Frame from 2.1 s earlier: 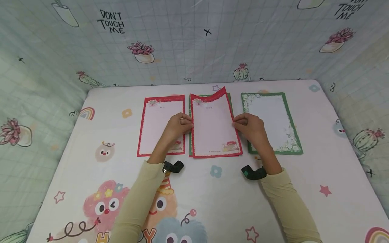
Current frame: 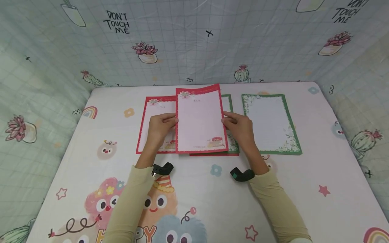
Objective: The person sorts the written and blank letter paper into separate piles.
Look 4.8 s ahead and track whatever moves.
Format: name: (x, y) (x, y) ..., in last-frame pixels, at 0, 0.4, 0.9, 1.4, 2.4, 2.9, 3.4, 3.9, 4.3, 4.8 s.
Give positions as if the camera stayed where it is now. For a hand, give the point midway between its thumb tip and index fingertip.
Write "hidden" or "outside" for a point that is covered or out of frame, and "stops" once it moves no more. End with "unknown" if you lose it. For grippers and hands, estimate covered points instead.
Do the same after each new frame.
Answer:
red-bordered letter paper: (201, 119) (199, 115) (199, 114) (194, 114) (181, 121) (177, 122) (175, 122) (169, 124) (165, 124) (161, 123)
left hand: (176, 117) (175, 115) (174, 114) (168, 113) (157, 120) (152, 126) (150, 126) (144, 126) (141, 126) (136, 124)
right hand: (222, 115) (222, 112) (221, 110) (216, 111) (202, 116) (200, 119) (198, 120) (191, 122) (187, 123) (182, 122)

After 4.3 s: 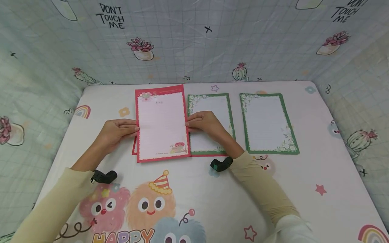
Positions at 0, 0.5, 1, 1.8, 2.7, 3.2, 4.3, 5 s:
left hand: (137, 125) (132, 123) (132, 122) (134, 119) (135, 119) (136, 123) (182, 126) (187, 124)
right hand: (185, 122) (180, 122) (179, 122) (178, 122) (180, 122) (187, 118) (236, 121) (234, 122)

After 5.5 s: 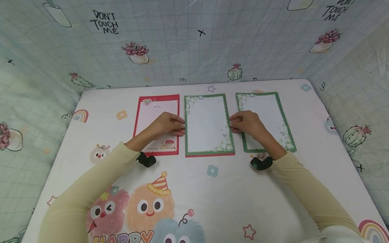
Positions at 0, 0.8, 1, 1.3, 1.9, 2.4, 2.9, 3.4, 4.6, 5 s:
green-bordered letter paper: (208, 124) (208, 125) (209, 125) (208, 124) (208, 120) (209, 118) (209, 118) (210, 117) (219, 116) (223, 116)
left hand: (183, 125) (185, 126) (185, 125) (186, 124) (185, 124) (185, 120) (186, 119) (187, 119) (196, 119) (201, 119)
right hand: (229, 122) (229, 123) (229, 123) (229, 122) (229, 118) (231, 118) (232, 117) (233, 117) (242, 116) (245, 115)

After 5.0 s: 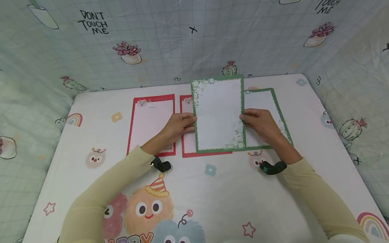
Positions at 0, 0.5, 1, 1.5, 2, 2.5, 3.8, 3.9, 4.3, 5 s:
green-bordered letter paper: (219, 114) (226, 114) (231, 111) (235, 109) (241, 107) (249, 110) (263, 113) (263, 113) (262, 117) (261, 117)
left hand: (196, 118) (202, 116) (207, 114) (211, 112) (216, 111) (225, 115) (239, 115) stops
right hand: (241, 113) (248, 114) (255, 114) (261, 113) (266, 110) (276, 111) (287, 113) (288, 113) (286, 114) (284, 113)

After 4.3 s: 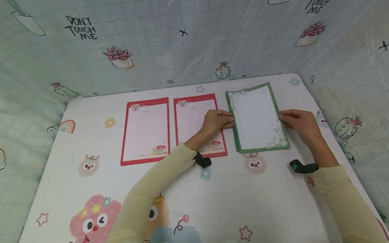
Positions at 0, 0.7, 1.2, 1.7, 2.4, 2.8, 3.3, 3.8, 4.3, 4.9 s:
left hand: (231, 117) (231, 116) (228, 115) (190, 117) (168, 125) (170, 126) (173, 128) stops
right hand: (280, 114) (278, 114) (279, 115) (273, 115) (239, 122) (224, 124) (221, 124) stops

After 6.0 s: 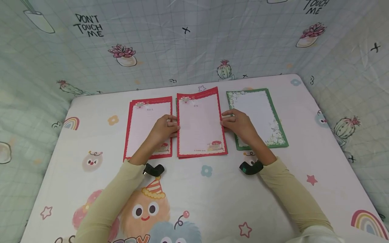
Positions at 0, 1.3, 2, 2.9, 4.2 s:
red-bordered letter paper: (201, 122) (187, 115) (187, 115) (186, 112) (176, 118)
left hand: (177, 123) (166, 116) (165, 118) (164, 118) (153, 125)
right hand: (220, 119) (207, 114) (206, 114) (209, 110) (200, 117)

